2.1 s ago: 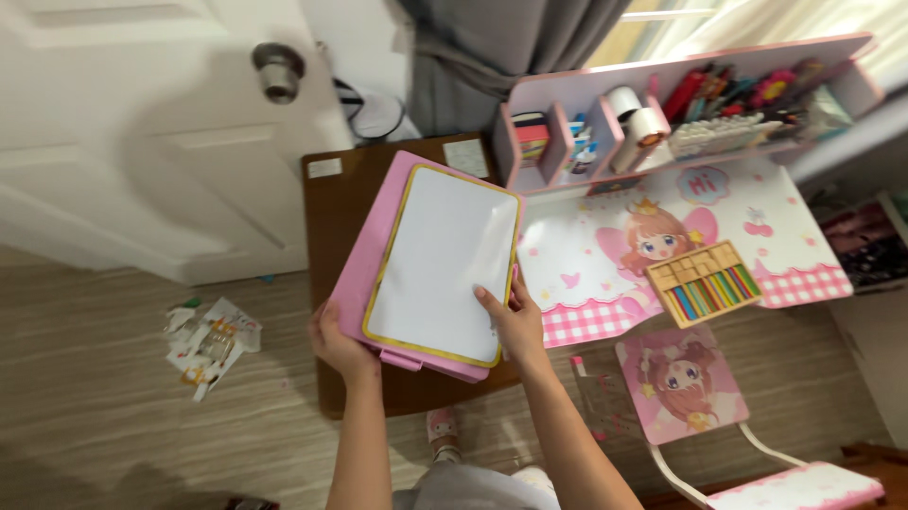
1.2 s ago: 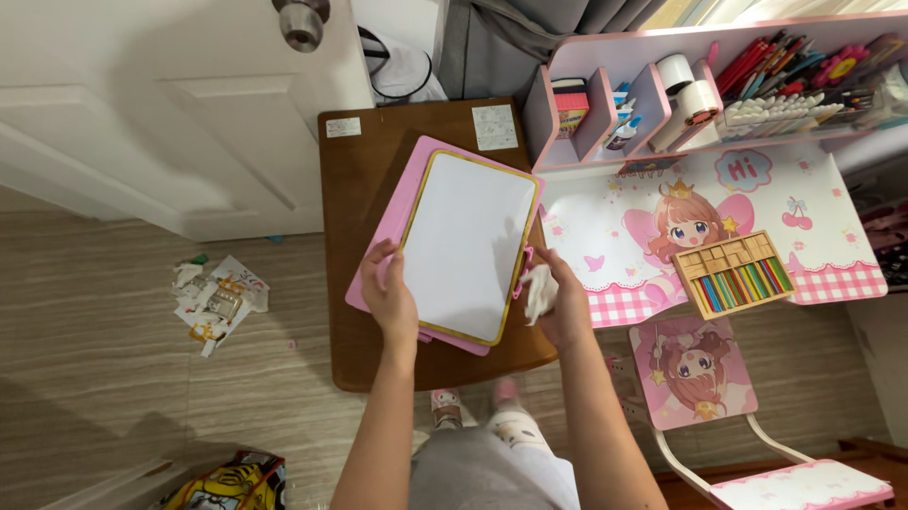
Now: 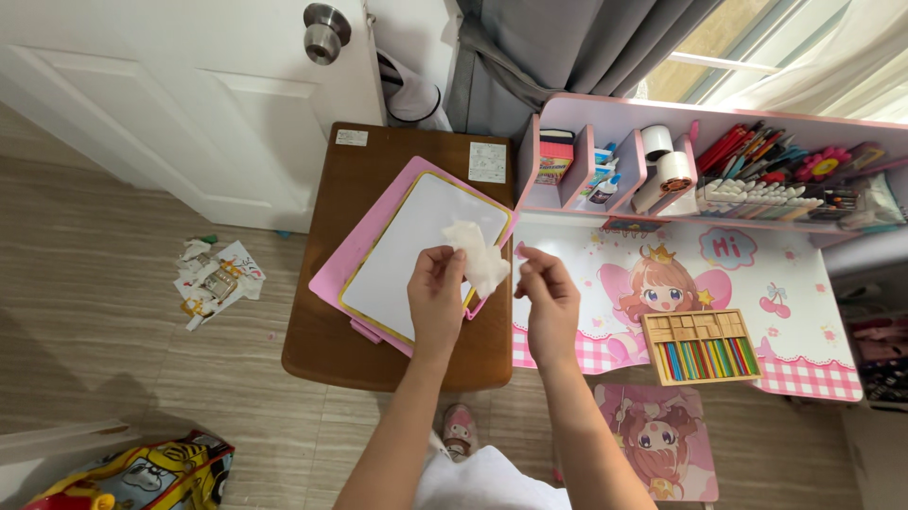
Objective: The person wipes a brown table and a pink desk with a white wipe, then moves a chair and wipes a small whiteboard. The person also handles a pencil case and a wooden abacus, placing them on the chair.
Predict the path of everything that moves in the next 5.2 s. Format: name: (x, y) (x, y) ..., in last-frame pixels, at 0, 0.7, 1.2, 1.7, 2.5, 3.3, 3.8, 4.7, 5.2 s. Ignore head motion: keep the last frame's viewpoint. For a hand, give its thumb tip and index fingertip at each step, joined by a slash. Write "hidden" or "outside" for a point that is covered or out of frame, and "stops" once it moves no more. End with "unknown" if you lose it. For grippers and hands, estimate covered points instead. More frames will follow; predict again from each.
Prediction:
small yellow-framed whiteboard: (420, 248) (424, 257) (427, 259) (423, 276) (424, 256) (491, 168) (544, 156) (580, 234) (546, 242)
white wipe: (478, 256) (510, 277) (491, 296) (485, 296) (500, 268) (554, 235) (495, 215) (552, 140) (630, 146)
left hand: (459, 254)/(460, 253) (422, 283)/(359, 280) (426, 306)/(346, 314) (402, 318)/(339, 313) (394, 261)/(400, 251) (405, 170)/(452, 168) (457, 164)/(498, 194) (500, 252)/(527, 235) (446, 264)/(493, 247)
right hand: (522, 266)/(519, 248) (529, 270)/(524, 277) (506, 280)/(503, 287) (499, 281)/(494, 287) (514, 251)/(514, 236) (558, 223)/(564, 199) (503, 266)/(487, 235) (536, 224)/(546, 148) (623, 189)/(637, 139)

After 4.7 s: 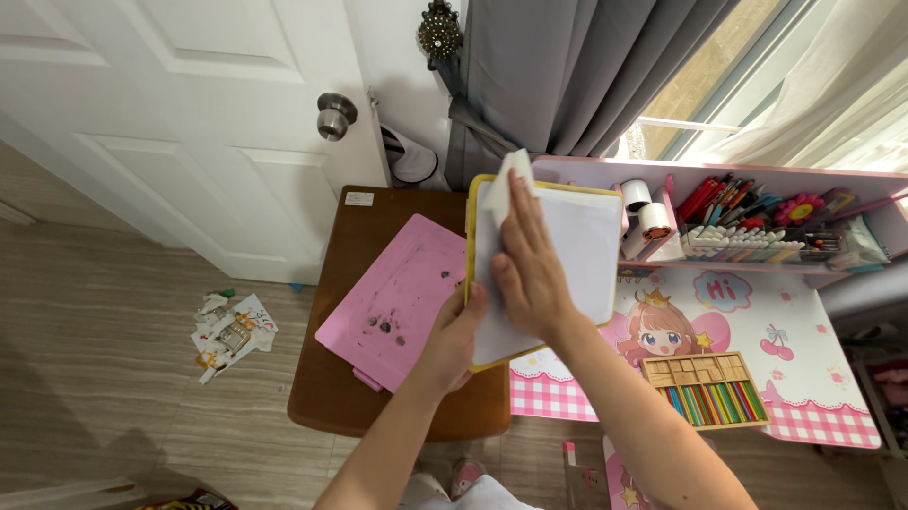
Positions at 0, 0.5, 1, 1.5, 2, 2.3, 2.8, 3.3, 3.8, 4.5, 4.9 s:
small yellow-framed whiteboard: (546, 266) (514, 274) (502, 248) (535, 261) (521, 270) (523, 276) (493, 262) (500, 252) (477, 291) (524, 316) (547, 292)
white wipe: (508, 184) (586, 190) (527, 234) (435, 223) (536, 183) (607, 168) (592, 194) (508, 263) (560, 301) (615, 282) (519, 266)
left hand: (474, 282)/(502, 269) (424, 292)/(470, 279) (404, 283)/(456, 265) (423, 301)/(456, 268) (409, 305)/(458, 280) (411, 304)/(459, 283) (390, 293)/(434, 268) (385, 275)/(417, 252) (346, 268)/(342, 258) (462, 324)/(478, 318) (444, 288)/(482, 284)
right hand: (498, 255)/(505, 191) (580, 226)/(594, 184) (500, 298)/(526, 243) (426, 316)/(451, 228) (506, 254)/(547, 186) (582, 215)/(614, 168) (568, 246)/(600, 198) (542, 306)/(514, 268) (561, 306)/(558, 281) (599, 260)/(593, 250) (524, 297)/(528, 288)

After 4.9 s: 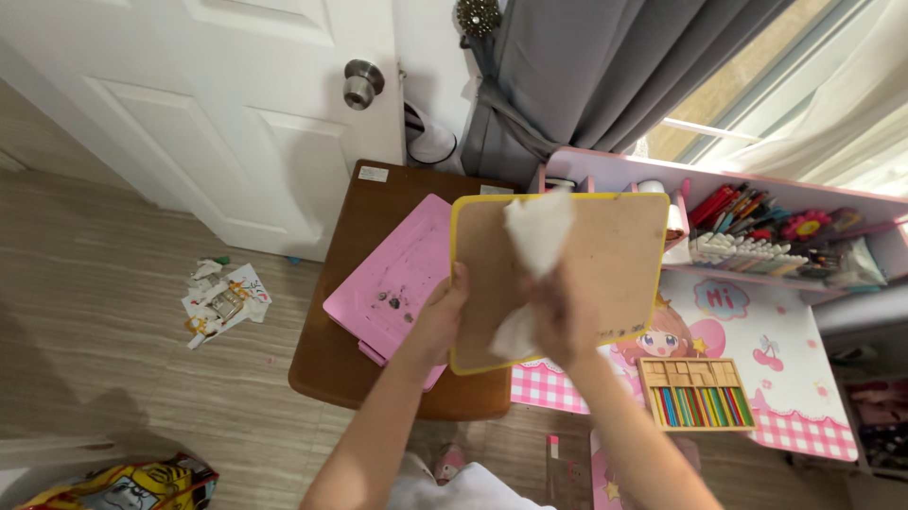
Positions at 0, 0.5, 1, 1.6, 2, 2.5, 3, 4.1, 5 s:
small yellow-framed whiteboard: (560, 276) (535, 267) (522, 270) (521, 262) (517, 228) (521, 227) (517, 247) (590, 352) (554, 320)
white wipe: (535, 248) (429, 273) (494, 213) (606, 206) (484, 275) (468, 306) (638, 255) (635, 393) (596, 373)
left hand: (457, 265)/(494, 265) (437, 283)/(461, 260) (429, 289)/(465, 275) (425, 281)/(467, 262) (415, 261)/(457, 244) (392, 262)/(437, 239) (388, 242)/(435, 225) (480, 247)/(514, 249) (432, 272)/(449, 262)
right hand: (538, 280)/(543, 271) (456, 321)/(440, 266) (485, 283)/(501, 222) (563, 251)/(594, 204) (451, 339)/(477, 276) (495, 352)/(492, 298) (668, 311)/(654, 257) (657, 387)/(654, 386) (612, 372)/(619, 366)

